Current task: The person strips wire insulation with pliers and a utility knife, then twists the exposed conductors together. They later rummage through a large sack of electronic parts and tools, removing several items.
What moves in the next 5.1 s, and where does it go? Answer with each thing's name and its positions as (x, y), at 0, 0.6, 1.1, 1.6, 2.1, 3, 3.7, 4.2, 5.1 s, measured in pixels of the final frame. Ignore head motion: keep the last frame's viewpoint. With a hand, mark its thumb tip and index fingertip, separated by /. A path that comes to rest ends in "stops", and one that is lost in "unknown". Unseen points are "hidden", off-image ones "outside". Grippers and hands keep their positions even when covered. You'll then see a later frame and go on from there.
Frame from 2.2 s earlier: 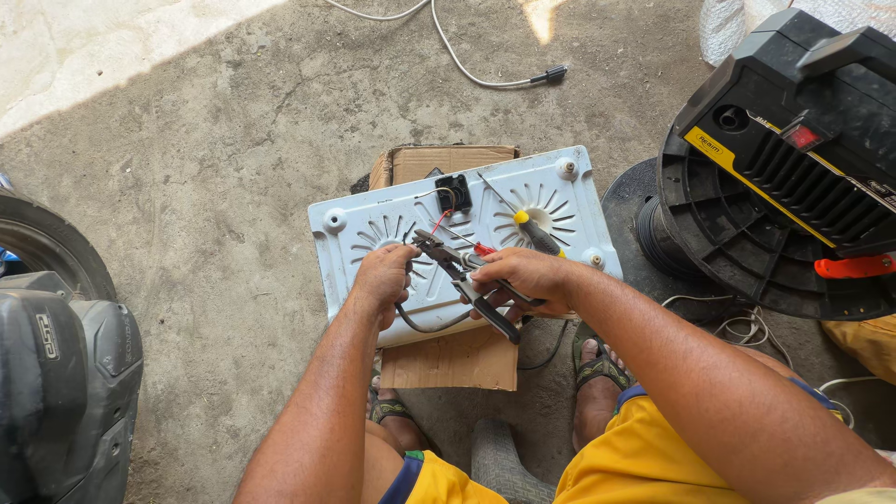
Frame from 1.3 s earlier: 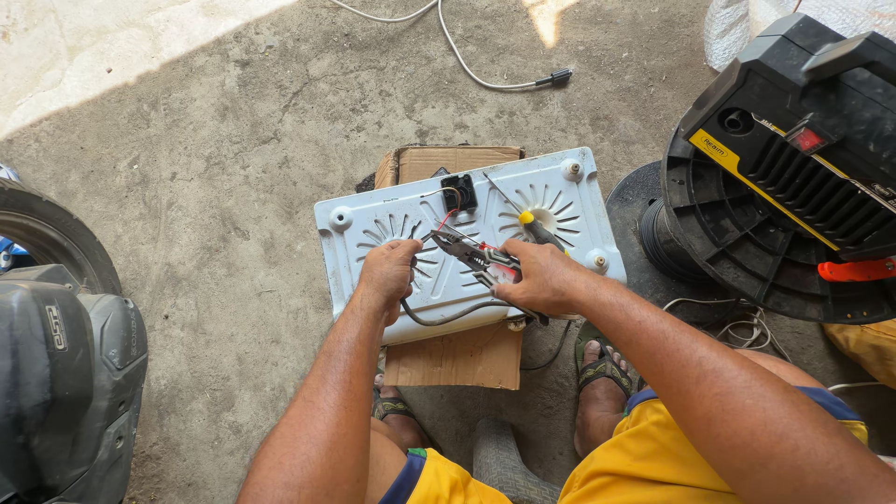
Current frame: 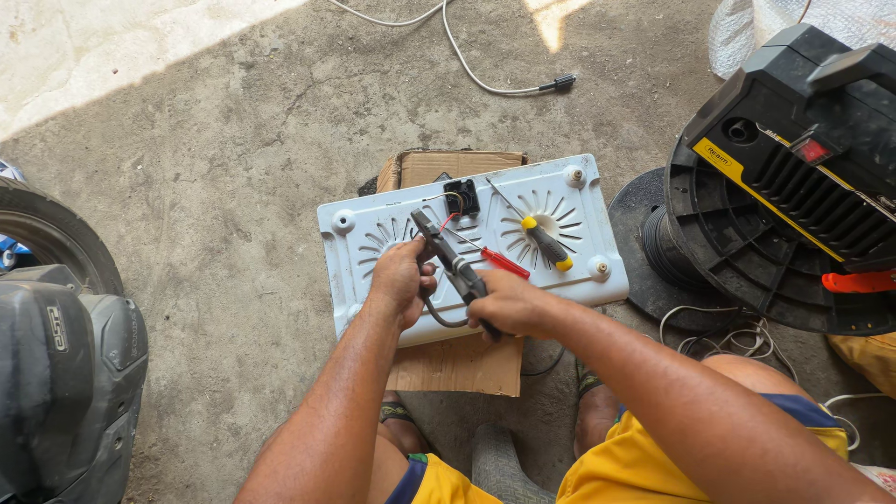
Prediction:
black and gray pliers: (456, 272) (479, 280) (472, 275) (474, 271) (494, 223) (566, 189) (545, 190) stops
dark gray power cord: (438, 319) (443, 323) (445, 321) (448, 322) (454, 317) (436, 318) (465, 297) (527, 312) (471, 332)
left hand: (418, 237)/(423, 245) (423, 247)/(429, 255) (425, 245)/(430, 251) (424, 246)/(432, 253) (429, 243)/(449, 241) (438, 233)/(437, 240) (462, 221)/(470, 223) (540, 227)/(543, 250) (451, 263)/(460, 275)
right hand: (473, 315)/(471, 307) (502, 310)/(491, 304) (493, 311)/(483, 300) (491, 308)/(487, 303) (492, 258)/(496, 258) (564, 219)/(586, 166) (533, 196)/(529, 187) (559, 218)/(561, 213) outside

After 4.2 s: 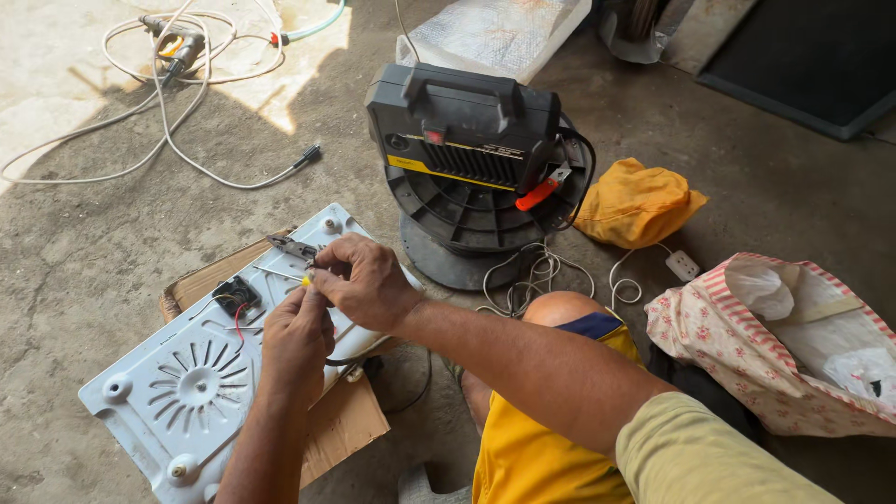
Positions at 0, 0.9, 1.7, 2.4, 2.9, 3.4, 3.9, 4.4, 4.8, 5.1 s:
dark gray power cord: (343, 363) (323, 407) (318, 426) (310, 433) (317, 436) stops
orange folding utility knife: (542, 190) (573, 198) (399, 270) (274, 368) (266, 376) (266, 373) (267, 370) (268, 366) (271, 362) (274, 358)
left hand: (315, 288)/(331, 304) (270, 357)/(286, 362) (280, 378)/(283, 380) (271, 382)/(270, 381) stops
right hand: (313, 277)/(319, 270) (589, 185)/(595, 179) (423, 285)/(405, 265) (312, 357)/(305, 350) (301, 364)/(291, 359) (299, 354)/(295, 357) (303, 349)/(300, 353) (306, 345)/(298, 351) stops

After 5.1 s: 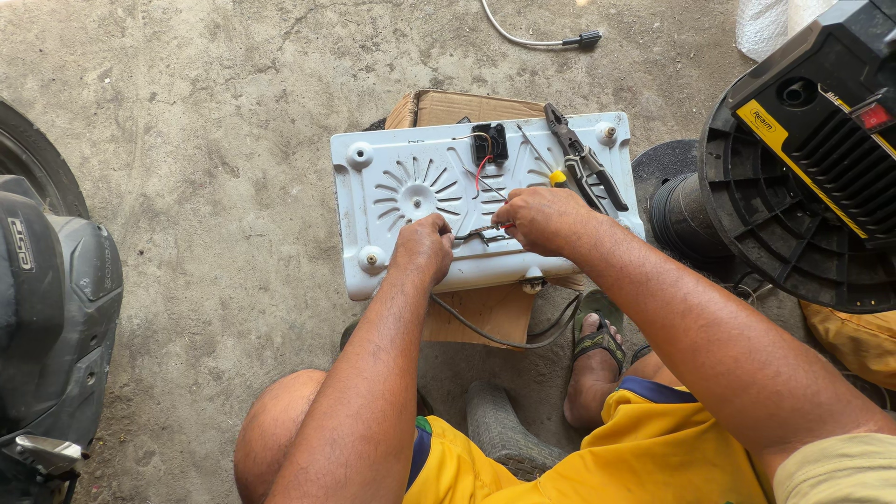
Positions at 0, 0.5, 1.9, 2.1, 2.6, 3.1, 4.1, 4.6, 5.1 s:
dark gray power cord: (458, 315) (457, 317) (450, 340) (449, 341) (444, 321) (479, 323) (477, 315) (476, 307) (469, 325)
orange folding utility knife: (501, 227) (511, 226) (505, 268) (506, 271) (574, 298) (556, 283) (552, 283) (576, 262) (566, 268)
left hand: (450, 237)/(447, 236) (450, 238)/(448, 236) (467, 245)/(451, 248) (467, 246)/(450, 248) (472, 249)/(475, 234) (504, 242)/(511, 231) (504, 224)/(505, 230) (491, 199)/(497, 218) (519, 256)/(509, 275)
right hand: (508, 230)/(496, 228) (515, 233)/(503, 225) (503, 275)/(508, 275) (505, 277)/(508, 278) (564, 278)/(555, 290) (548, 260)/(533, 268) (540, 263)/(531, 275) (585, 288)/(556, 230) (587, 287)/(581, 262)

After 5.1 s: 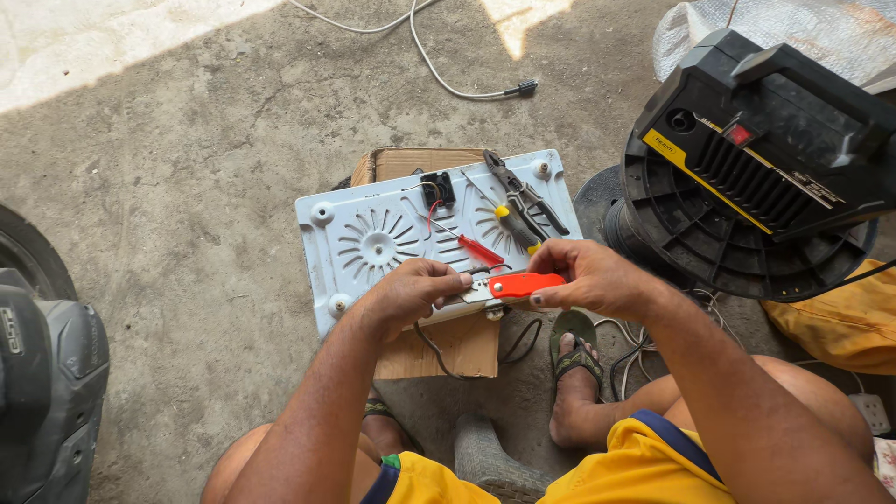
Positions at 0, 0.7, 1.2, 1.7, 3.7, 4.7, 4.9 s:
dark gray power cord: (434, 349) (444, 344) (446, 345) (454, 346) hidden (450, 323) (450, 322)
orange folding utility knife: (512, 286) (515, 255) (549, 263) (542, 259) (693, 211) stops
left hand: (471, 280)/(467, 298) (475, 270)/(473, 285) (476, 263)/(487, 281) (491, 280)/(490, 287) unknown
right hand: (534, 300)/(527, 279) (540, 276)/(547, 254) (541, 258)/(509, 253) (536, 247)/(509, 239) outside (487, 262)/(484, 271) (483, 263)/(482, 275)

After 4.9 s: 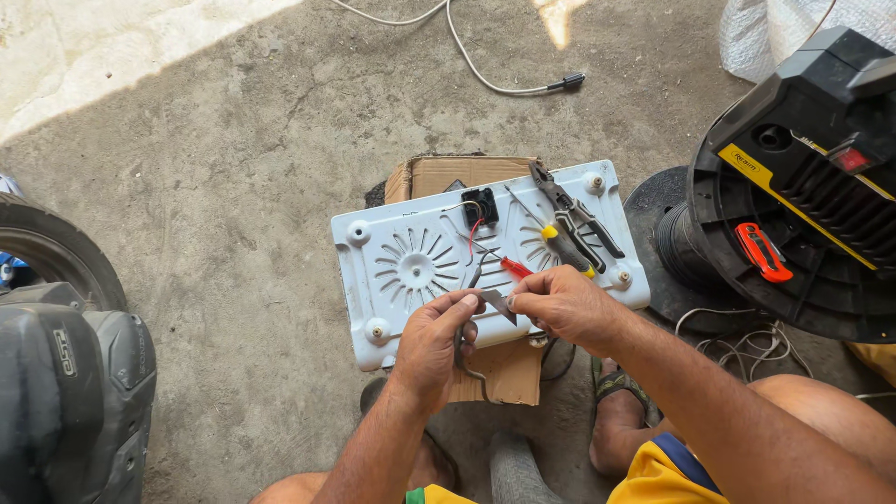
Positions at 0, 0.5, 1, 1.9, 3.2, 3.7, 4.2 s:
left hand: (471, 300)/(484, 297) (470, 291)/(486, 308) (481, 302)/(493, 302) (487, 300)/(496, 302) (486, 294)/(495, 309) (500, 303)/(506, 314) (505, 329)/(507, 315)

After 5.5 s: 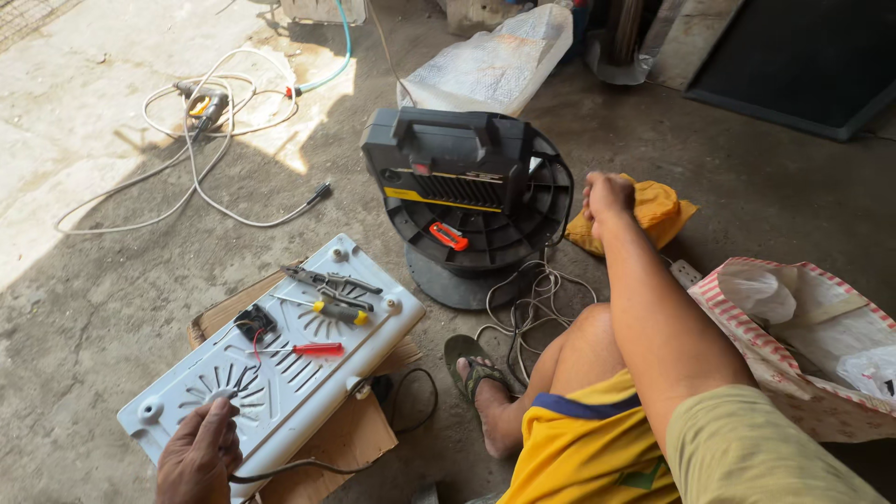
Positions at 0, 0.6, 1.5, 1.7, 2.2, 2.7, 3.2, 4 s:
dark gray power cord: (266, 475) (284, 470) (304, 449) (304, 447) (313, 439) (316, 450) (318, 449) (314, 437)
left hand: (220, 403)/(234, 410) (256, 395)/(270, 396) (273, 377)/(286, 368) (271, 371)/(285, 373) (264, 359)/(283, 367) (283, 359)/(302, 364) (288, 359)/(305, 366) (287, 369)/(311, 365)
right hand: (589, 173)/(591, 180) (548, 176)/(548, 188) (287, 359)/(291, 360) (278, 362)/(284, 360) (288, 373)/(293, 363) (292, 361)/(304, 352) (300, 384)/(315, 377) (312, 358)/(317, 352)

